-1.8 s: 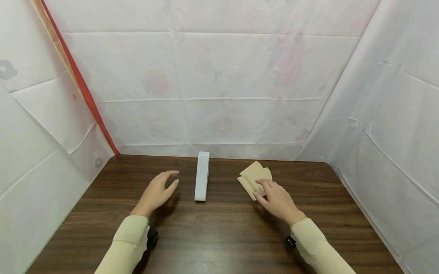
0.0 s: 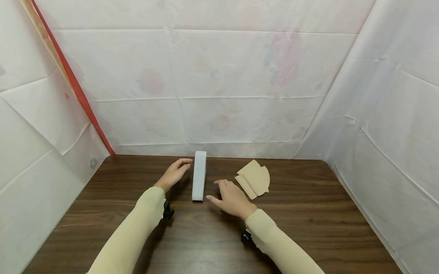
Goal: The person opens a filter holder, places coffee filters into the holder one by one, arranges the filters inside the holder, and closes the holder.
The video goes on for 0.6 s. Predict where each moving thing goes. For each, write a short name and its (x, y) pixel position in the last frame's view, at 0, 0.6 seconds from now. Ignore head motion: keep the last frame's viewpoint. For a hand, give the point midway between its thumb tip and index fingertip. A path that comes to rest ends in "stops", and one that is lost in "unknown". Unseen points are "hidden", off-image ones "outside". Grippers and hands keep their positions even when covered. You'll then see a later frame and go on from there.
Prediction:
right hand: (205, 190) (196, 190)

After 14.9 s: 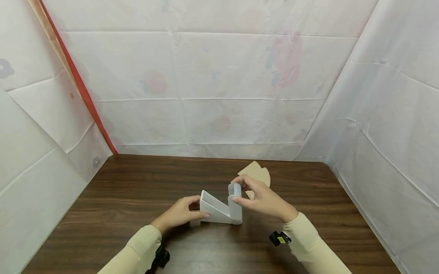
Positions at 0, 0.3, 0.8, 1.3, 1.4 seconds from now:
right hand: (226, 193) (231, 192) (243, 195) (251, 197) (252, 197)

